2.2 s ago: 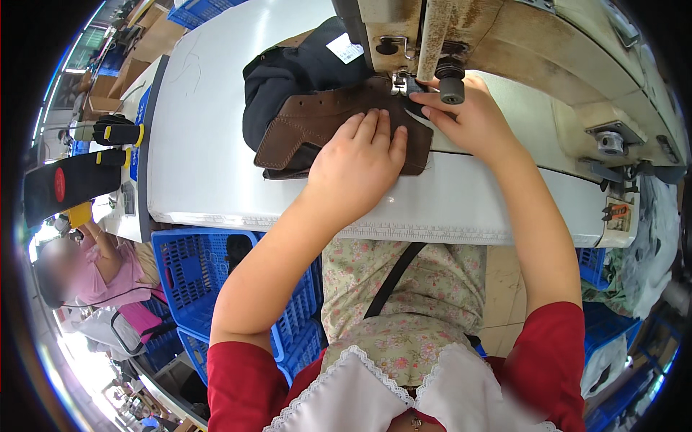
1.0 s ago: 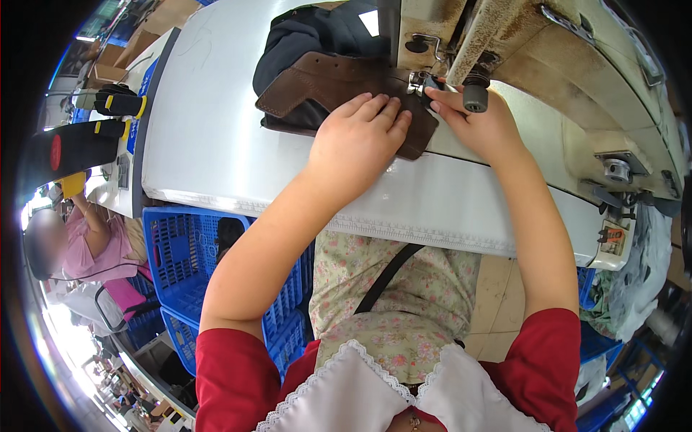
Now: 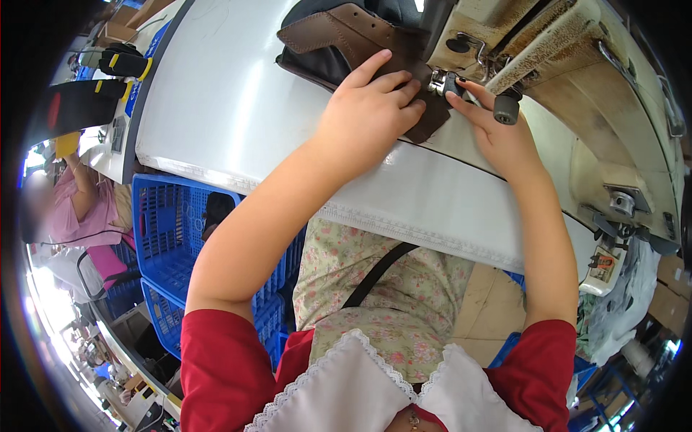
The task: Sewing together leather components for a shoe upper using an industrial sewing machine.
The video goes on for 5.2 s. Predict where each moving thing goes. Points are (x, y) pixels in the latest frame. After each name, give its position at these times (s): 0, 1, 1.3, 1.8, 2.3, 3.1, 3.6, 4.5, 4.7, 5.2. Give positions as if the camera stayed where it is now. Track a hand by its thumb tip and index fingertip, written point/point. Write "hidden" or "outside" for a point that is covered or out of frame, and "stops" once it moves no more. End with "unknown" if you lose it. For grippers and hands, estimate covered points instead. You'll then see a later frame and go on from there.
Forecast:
brown leather shoe upper with black lining: (357, 49) (384, 41) (391, 39) (396, 25) (383, 14) (364, 14) (358, 11) (353, 12) (342, 10) (349, 26)
gray sewing machine handwheel: hidden hidden hidden hidden hidden (670, 246) (670, 246) (669, 227) (670, 226) (672, 243)
left hand: (385, 116)/(421, 101) (376, 81)/(411, 84) (379, 78)/(413, 78) (381, 64)/(413, 71) (394, 86)/(414, 84) (384, 94)/(412, 84) (386, 93)/(413, 84) (371, 80)/(410, 75) (365, 82)/(403, 76) (361, 77)/(400, 71)
right hand: (470, 115)/(450, 95) (475, 119)/(448, 97) (472, 118)/(448, 96) (471, 113)/(449, 90) (470, 113)/(452, 88) (452, 102)/(451, 104) (451, 100)/(451, 101) (668, 244)/(664, 233) (672, 234)/(660, 217) (599, 262)/(601, 256)

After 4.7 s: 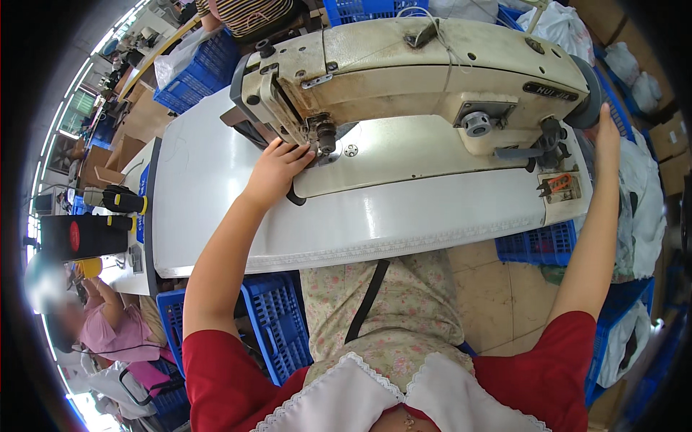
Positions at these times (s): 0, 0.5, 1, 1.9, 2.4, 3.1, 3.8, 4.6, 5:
brown leather shoe upper with black lining: (254, 130) (261, 138) (252, 147) (249, 141) (213, 174) (213, 179) (210, 182) (183, 172) (179, 168)
orange thread snips: (556, 186) (555, 188) (506, 200) (314, 177) (285, 191) (262, 181) (257, 159) (218, 157) (214, 151)
left hand: (291, 169)/(311, 153) (288, 167)/(309, 150) (302, 177)/(298, 166) (306, 178)/(305, 158) (245, 214)/(248, 193) (243, 225)/(244, 197) (242, 229)/(243, 201) (195, 234)/(187, 204) (190, 234)/(180, 204)
right hand: (606, 100)/(591, 102) (562, 187)/(561, 182) (512, 192)/(509, 189) (311, 164)/(311, 136) (299, 198)/(286, 178) (274, 186)/(264, 175) (250, 167)/(255, 154) (221, 163)/(226, 160) (225, 158)/(226, 156)

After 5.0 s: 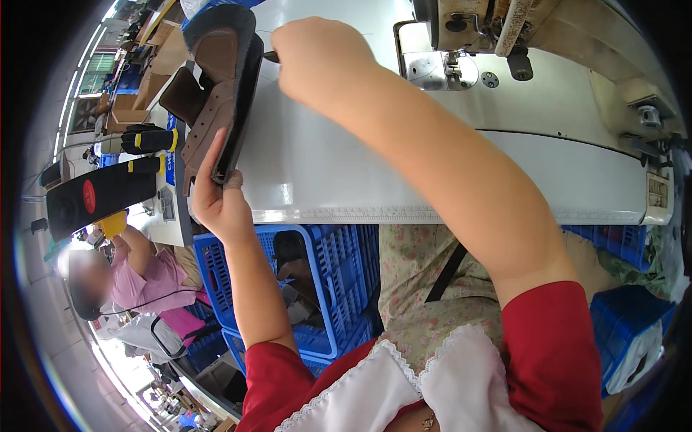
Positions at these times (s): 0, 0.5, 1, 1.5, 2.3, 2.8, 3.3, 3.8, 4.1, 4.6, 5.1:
brown leather shoe upper with black lining: (216, 89) (213, 91) (208, 96) (190, 126) (256, 299) (263, 302) (263, 302) hidden hidden hidden hidden
orange thread snips: (275, 57) (277, 68) (279, 77) (362, 77) (298, 222) (326, 155) (453, 164) (598, 197) (650, 218) (658, 198) (658, 198)
brown leather shoe upper with black lining: hidden hidden hidden hidden hidden (402, 364) (402, 360) outside (235, 324) (369, 287) (394, 308)
left hand: (236, 177)/(219, 137) (230, 174)/(212, 140) (221, 180)/(198, 148) (174, 194)/(145, 174) (283, 303)/(268, 291) (397, 401)/(393, 400) (406, 350)/(405, 343) (334, 421)/(330, 415) (253, 365)/(248, 351) (261, 347)/(252, 309) (329, 338)/(326, 283)
right hand: (295, 66)/(294, 65) (262, 77)/(262, 73) (297, 84)/(292, 80) (362, 93)/(359, 74) (312, 220)/(298, 208) (332, 142)/(316, 152) (313, 148)/(309, 141) (404, 297)/(388, 292) (649, 215)/(651, 206) (614, 214)/(615, 196) (467, 274)/(448, 221)

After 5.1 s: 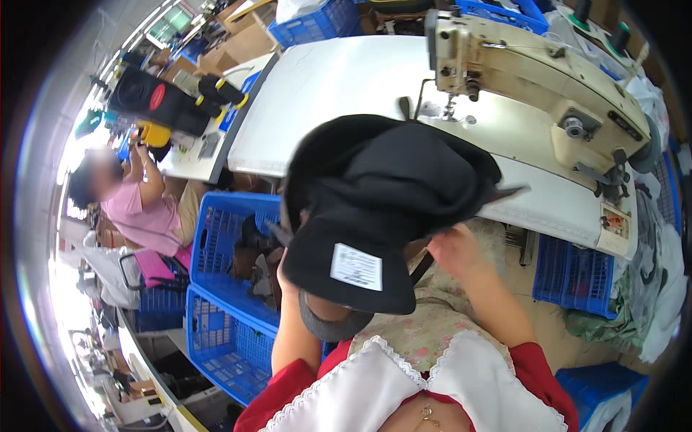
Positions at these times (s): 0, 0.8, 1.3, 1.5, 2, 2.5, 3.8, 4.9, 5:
brown leather shoe upper with black lining: (378, 211) (360, 214) (355, 196) (352, 176) (375, 177) (406, 198) (418, 158) stops
left hand: (313, 253)/(325, 219) (246, 200)/(270, 171) (267, 182)/(283, 166) (259, 179)/(270, 160) (253, 133)/(285, 121) (389, 187)/(388, 162) (434, 131)/(406, 122) (434, 126)/(413, 122) (434, 124)/(413, 121)
right hand: (433, 237)/(425, 197) (430, 190)/(416, 176) (391, 146)/(403, 106) (415, 178)/(412, 165) (418, 196)/(414, 186) (425, 205)/(419, 196) (449, 152)/(457, 160) (455, 158)/(458, 148) (455, 156)/(460, 151)

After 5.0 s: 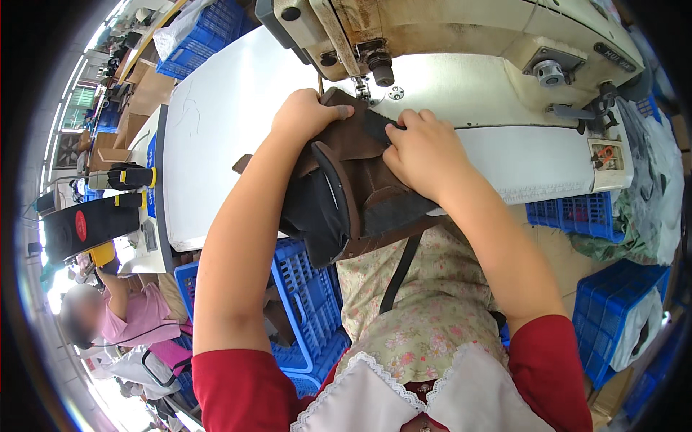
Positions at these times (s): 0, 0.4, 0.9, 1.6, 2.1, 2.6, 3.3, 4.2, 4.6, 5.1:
brown leather shoe upper with black lining: (348, 181) (350, 184) (355, 183) (356, 181) (360, 181) (364, 184) (366, 181) (365, 177) stops
right hand: (391, 150)/(395, 137) (379, 138)/(386, 133) (379, 132)/(392, 108) (360, 124)/(379, 115) (392, 120)/(396, 114) (381, 126)/(391, 119) (376, 121)/(385, 113) (374, 112)/(383, 105) (375, 109)/(384, 101) (375, 106)/(383, 97)

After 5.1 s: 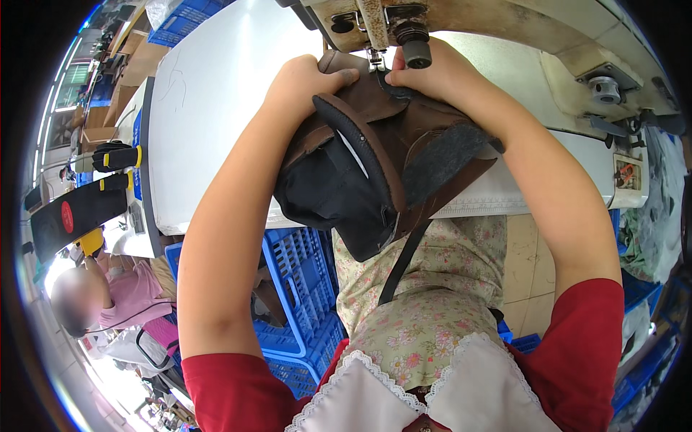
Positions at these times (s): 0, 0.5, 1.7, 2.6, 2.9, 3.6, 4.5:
left hand: (355, 77)/(321, 84) (356, 73)/(324, 81) (358, 75)/(338, 80) (358, 76)/(337, 81) (358, 75)/(335, 79) (368, 103)/(339, 71) (367, 105)/(336, 70)
right hand: (390, 81)/(400, 72) (390, 82)/(403, 70) (391, 82)/(405, 68) (391, 83)/(400, 67) (391, 81)/(401, 69) (382, 84)/(397, 74) (410, 113)/(413, 108)

